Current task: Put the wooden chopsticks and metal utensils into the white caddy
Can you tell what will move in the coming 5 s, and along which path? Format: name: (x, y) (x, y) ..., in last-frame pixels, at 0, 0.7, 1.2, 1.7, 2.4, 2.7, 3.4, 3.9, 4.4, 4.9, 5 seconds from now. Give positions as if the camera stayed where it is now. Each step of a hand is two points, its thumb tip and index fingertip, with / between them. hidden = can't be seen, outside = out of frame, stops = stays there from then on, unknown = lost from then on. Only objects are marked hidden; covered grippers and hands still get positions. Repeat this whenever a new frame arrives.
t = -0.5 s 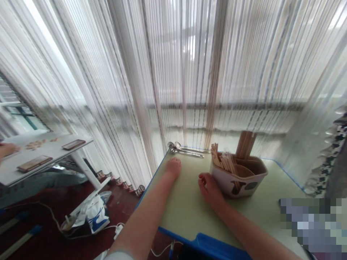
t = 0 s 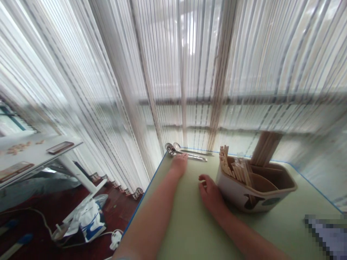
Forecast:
large slotted steel ladle: (184, 156) (182, 160) (179, 160) (181, 169) (180, 196) (206, 220) (220, 220) (219, 223) (219, 224) (207, 230) (203, 231)
left hand: (186, 159)/(189, 155) (185, 162)/(187, 162) (186, 161)/(185, 158) (188, 167)/(188, 166) (191, 194)/(191, 192) (214, 216)/(213, 210) (187, 200)/(187, 194) (189, 196)/(188, 193) (188, 192)/(188, 187) (192, 196)/(192, 187) (194, 197)/(193, 186)
right hand: (201, 183)/(198, 178) (201, 183)/(199, 179) (203, 190)/(198, 187) (224, 214)/(219, 212) (241, 222)/(235, 216) (255, 228)/(248, 221) (268, 225)/(262, 222) (259, 238)/(250, 231) (252, 251)/(245, 244) outside/(225, 258) outside/(213, 255)

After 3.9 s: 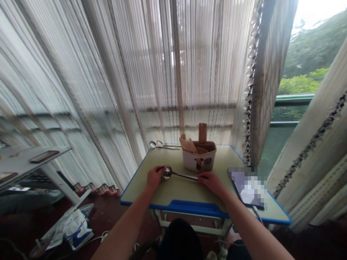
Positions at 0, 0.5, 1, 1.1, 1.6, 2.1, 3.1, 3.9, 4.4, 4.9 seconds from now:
large slotted steel ladle: (179, 175) (179, 176) (175, 184) (172, 184) (169, 182) (168, 178) (212, 174) (230, 151) (230, 134) (220, 140)
left hand: (164, 168)/(164, 167) (163, 166)/(164, 165) (166, 168)/(167, 165) (167, 168)/(168, 164) (166, 196)/(162, 190) (158, 187)/(160, 187) (189, 181)/(190, 181) (193, 173)/(192, 176) (189, 166)/(183, 162) (191, 165)/(187, 162)
right hand: (199, 178)/(196, 178) (195, 185)/(193, 184) (185, 193)/(181, 191) (182, 195)/(175, 190) (178, 167)/(180, 165) (183, 170)/(184, 170) (237, 171)/(232, 170) (266, 144)/(261, 145) (257, 121)/(258, 117) (230, 135)/(231, 129)

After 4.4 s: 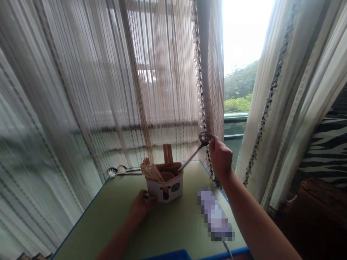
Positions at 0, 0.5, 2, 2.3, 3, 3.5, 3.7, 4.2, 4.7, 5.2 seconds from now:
large slotted steel ladle: (192, 155) (186, 161) (188, 166) stops
smaller slotted steel ladle: (124, 173) (124, 173) (124, 173) (124, 173) (124, 173) (124, 173) (124, 173) (124, 173) (122, 176) (121, 183)
left hand: (155, 198)/(148, 193) (156, 196)/(153, 192) (159, 195)/(153, 185) (160, 194)/(153, 186) (159, 195)/(153, 186) (122, 213)/(117, 205) (109, 212)/(104, 209) (113, 185)/(111, 184) (112, 184)/(110, 184) (109, 195)/(107, 188)
right hand: (212, 142)/(213, 137) (193, 156)/(194, 149) (192, 167)/(191, 161) (198, 168)/(195, 159) (194, 165)/(195, 157) (153, 215)/(149, 207) (135, 214)/(131, 206) (135, 178)/(135, 172) (135, 179)/(136, 177) (136, 186)/(135, 184)

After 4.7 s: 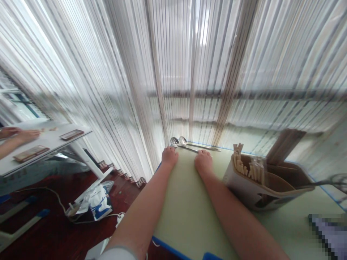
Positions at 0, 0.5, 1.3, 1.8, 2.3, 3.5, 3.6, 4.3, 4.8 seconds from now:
smaller slotted steel ladle: (186, 147) (186, 154) (194, 196) (233, 219) (241, 225) (214, 219) (214, 220) (220, 212) (258, 213)
left hand: (177, 152)/(174, 151) (176, 161)/(173, 154) (174, 185)/(172, 177) (211, 203)/(206, 193) unknown
right hand: (199, 155)/(199, 153) (202, 163)/(199, 160) (227, 216)/(221, 210) (277, 253)/(267, 238) outside/(265, 248) (241, 215)/(236, 206) (244, 218)/(239, 209) (257, 224)/(250, 214) (325, 249)/(313, 229)

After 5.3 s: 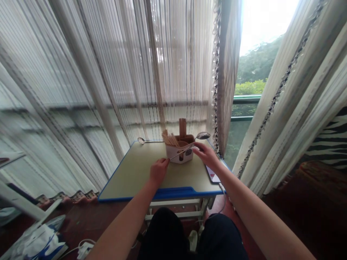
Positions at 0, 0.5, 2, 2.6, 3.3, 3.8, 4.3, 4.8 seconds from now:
smaller slotted steel ladle: (185, 150) (186, 148) (202, 130) (198, 137) stops
left hand: (169, 162)/(169, 160) (167, 161)/(165, 156) (172, 155)/(170, 148) stops
right hand: (193, 149)/(192, 144) (197, 146)/(196, 141) (208, 126)/(207, 120) (201, 135)/(200, 129) (203, 131)/(202, 127) (200, 135)/(200, 130) (201, 135)/(203, 127) (203, 134)/(207, 127)

